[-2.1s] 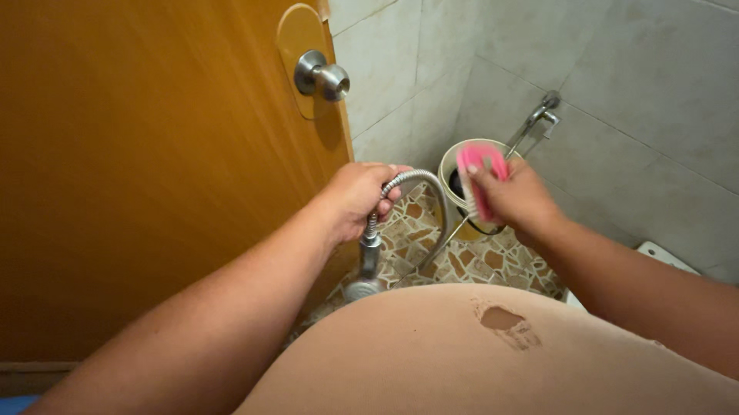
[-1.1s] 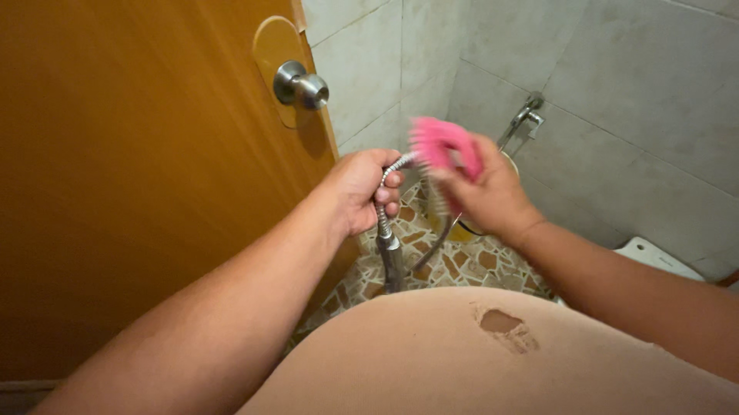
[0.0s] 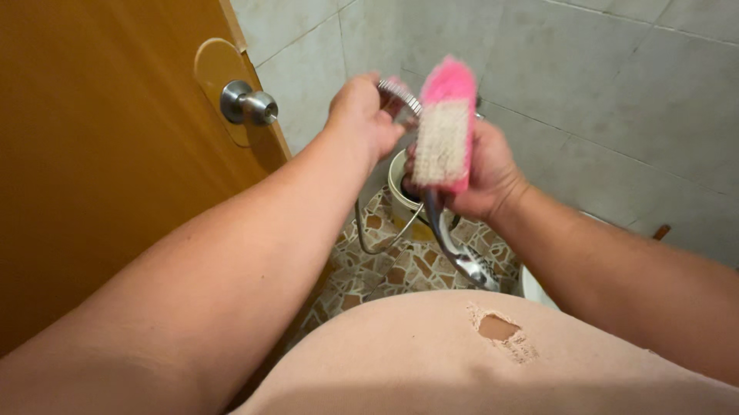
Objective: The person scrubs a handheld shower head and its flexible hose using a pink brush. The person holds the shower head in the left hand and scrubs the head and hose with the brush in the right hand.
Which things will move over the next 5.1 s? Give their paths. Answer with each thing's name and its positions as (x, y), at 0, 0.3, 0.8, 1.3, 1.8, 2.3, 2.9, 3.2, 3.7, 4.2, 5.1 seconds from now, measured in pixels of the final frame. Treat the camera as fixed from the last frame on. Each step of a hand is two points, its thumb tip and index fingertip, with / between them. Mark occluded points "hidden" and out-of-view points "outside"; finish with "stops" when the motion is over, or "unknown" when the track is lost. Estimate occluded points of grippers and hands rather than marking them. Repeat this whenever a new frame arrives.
pink scrub brush: (446, 129) (472, 81) (474, 127) (494, 131) (491, 103) (490, 99) (415, 141) (470, 135) (425, 141) (444, 178) (448, 178)
chrome shower head with flexible hose: (441, 228) (448, 195) (396, 169) (394, 162) (391, 151) (388, 136) (354, 118) (358, 106) (356, 118) (364, 135) (358, 134)
left hand: (375, 74)/(384, 76) (433, 129)/(454, 152) (419, 137)/(416, 133) (422, 143)/(411, 118) (417, 157)/(398, 114) (397, 156)/(387, 110) (358, 70)/(357, 65) (356, 54)/(364, 40) (358, 79)/(357, 61) (368, 78)/(366, 86) (371, 80)/(364, 82)
right hand: (448, 115)/(417, 124) (473, 70)/(444, 82) (462, 110)/(476, 103) (471, 132)/(487, 118) (478, 104)/(491, 92) (478, 106)/(498, 90) (426, 142)/(424, 117) (474, 132)/(460, 124) (442, 151)/(434, 132) (442, 178)/(441, 158) (446, 184)/(437, 159)

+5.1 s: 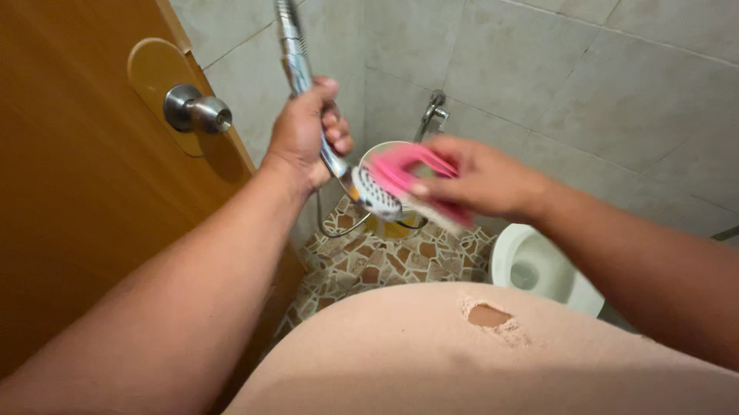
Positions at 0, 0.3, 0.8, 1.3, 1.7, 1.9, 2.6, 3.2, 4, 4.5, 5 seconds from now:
pink scrub brush: (416, 181) (398, 159) (424, 190) (437, 176) (442, 172) (413, 85) (446, 105) (406, 109) (437, 151) (386, 146) (325, 190)
chrome shower head with flexible hose: (323, 141) (332, 126) (339, 134) (348, 141) (342, 145) (357, 153) (357, 158) (366, 213) (390, 182) (356, 195) (258, 286)
left hand: (332, 85)/(326, 88) (338, 85)/(341, 69) (349, 95)/(364, 64) (354, 100)/(368, 65) (348, 95)/(356, 88) (332, 81)/(369, 98) (340, 86)/(372, 101) (399, 157)/(405, 152) (398, 195)/(397, 191) (354, 211)/(351, 210) (330, 211)/(329, 209)
right hand: (414, 187)/(404, 163) (408, 171)/(408, 156) (414, 192)/(412, 178) (421, 176)/(420, 162) (432, 174)/(435, 153) (410, 103)/(419, 71) (425, 111)/(442, 90) (417, 128)/(426, 105) (424, 152)/(437, 133) (382, 152)/(385, 131) (331, 191)/(329, 173)

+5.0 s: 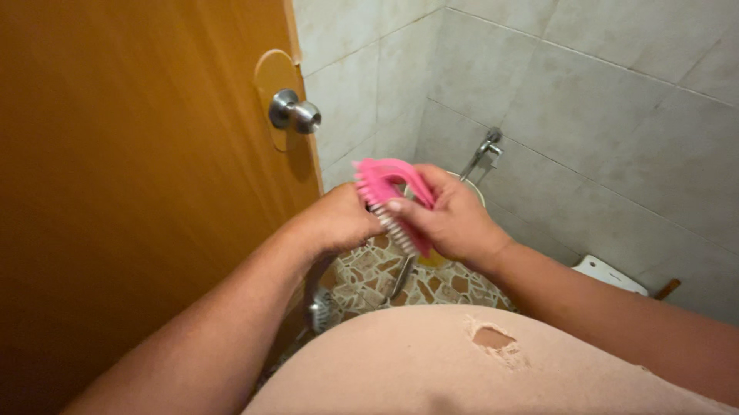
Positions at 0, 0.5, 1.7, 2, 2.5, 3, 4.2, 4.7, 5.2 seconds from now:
pink scrub brush: (391, 201) (389, 220) (292, 251) (249, 240) (309, 257) (314, 253) (333, 241) (301, 241) (290, 245)
chrome shower head with flexible hose: (316, 279) (294, 283) (193, 336) (207, 350) (217, 328) (216, 343) (239, 318) (222, 342) (232, 340)
left hand: (391, 221)/(389, 219) (339, 242)/(338, 241) (207, 262)/(208, 264) (239, 273)/(242, 278) (226, 249)/(238, 276) (241, 253)/(260, 269) (256, 258)/(269, 269) (252, 256)/(270, 268) (270, 259)/(269, 277)
right hand: (399, 202)/(397, 186) (370, 214)/(373, 207) (271, 250)/(275, 238) (253, 235)/(246, 231) (291, 252)/(293, 259) (296, 253)/(300, 250) (312, 233)/(316, 239) (301, 236)/(293, 239) (302, 241)/(291, 236)

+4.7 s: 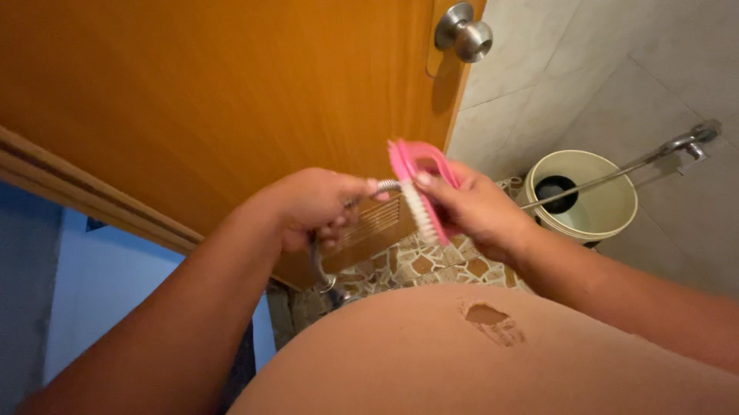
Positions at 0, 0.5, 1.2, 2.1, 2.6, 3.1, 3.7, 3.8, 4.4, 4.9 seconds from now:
pink scrub brush: (420, 188) (409, 187) (433, 195) (424, 175) (498, 228) (473, 174) (506, 213) (546, 228) (510, 178) (477, 165)
chrome shower head with flexible hose: (319, 259) (326, 260) (330, 256) (336, 251) (347, 233) (391, 236) (388, 232) (387, 232) (372, 238) (348, 226)
left hand: (371, 186)/(384, 205) (384, 195)/(377, 213) (379, 179)/(391, 208) (379, 178)/(378, 201) (395, 146)/(388, 179) (444, 193)/(424, 210) (460, 168)/(454, 188) (458, 162)/(457, 179) (447, 166)/(456, 187) (415, 160)/(418, 184)
right hand: (425, 183)/(411, 181) (425, 188)/(411, 178) (432, 187)/(423, 190) (430, 177)/(420, 169) (501, 225)/(487, 228) (477, 169)/(452, 180) (501, 200)/(487, 210) (552, 194)/(531, 205) (507, 177)/(507, 164) (477, 170)/(470, 154)

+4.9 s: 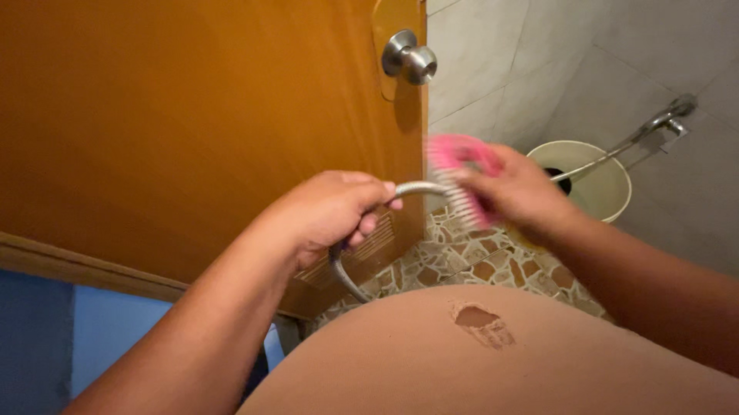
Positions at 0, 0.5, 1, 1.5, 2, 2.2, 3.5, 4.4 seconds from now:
pink scrub brush: (462, 175) (497, 179) (562, 219) (491, 154) (496, 197) (494, 223) (546, 170) (509, 161)
chrome shower head with flexible hose: (337, 259) (331, 252) (343, 249) (355, 250) (418, 218) (426, 215) (434, 218) (434, 221)
left hand: (393, 186)/(401, 207) (375, 168)/(375, 207) (389, 162)/(385, 197) (394, 196)/(385, 218) (428, 127)/(440, 164) (479, 110)/(482, 157) (486, 158)/(492, 173) (483, 177)/(479, 177)
right hand: (462, 181)/(454, 164) (485, 170)/(480, 170) (551, 201)/(550, 202) (491, 150)/(464, 154) (500, 186)/(472, 191) (496, 207)/(458, 207) (525, 153)/(529, 147) (513, 158)/(505, 156)

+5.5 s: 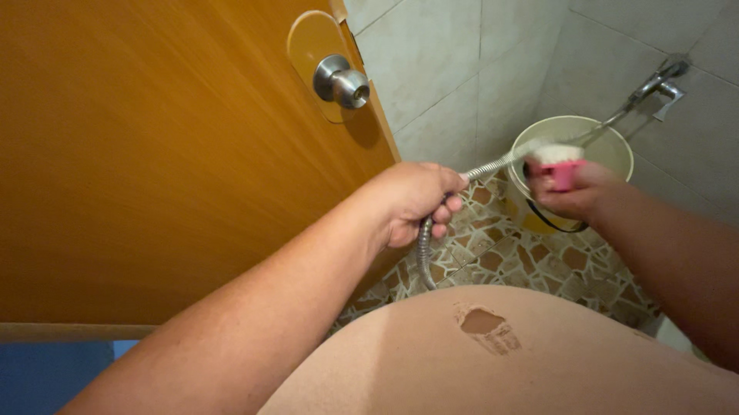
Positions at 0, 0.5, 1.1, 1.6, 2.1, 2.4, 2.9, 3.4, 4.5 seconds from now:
pink scrub brush: (557, 164) (500, 146) (424, 161) (431, 162) (369, 198) (469, 254) (430, 221) (435, 202) (446, 183)
chrome shower head with flexible hose: (425, 236) (422, 232) (389, 229) (364, 237) (334, 280) (308, 284) (303, 295) (300, 297) (316, 284)
left hand: (464, 179)/(462, 191) (456, 188)/(449, 189) (400, 202)/(395, 207) (375, 253)/(371, 247) (338, 206)/(336, 202) (326, 206)/(337, 221) (328, 232)/(334, 244) (322, 231)/(332, 244) (342, 209)/(340, 227)
right hand: (538, 154)/(519, 162) (498, 145)/(471, 154) (436, 160)/(413, 166) (427, 155)/(405, 171) (372, 199)/(358, 205) (462, 227)/(455, 233) (402, 218)/(407, 200) (409, 194)/(412, 183) (445, 155)/(444, 179)

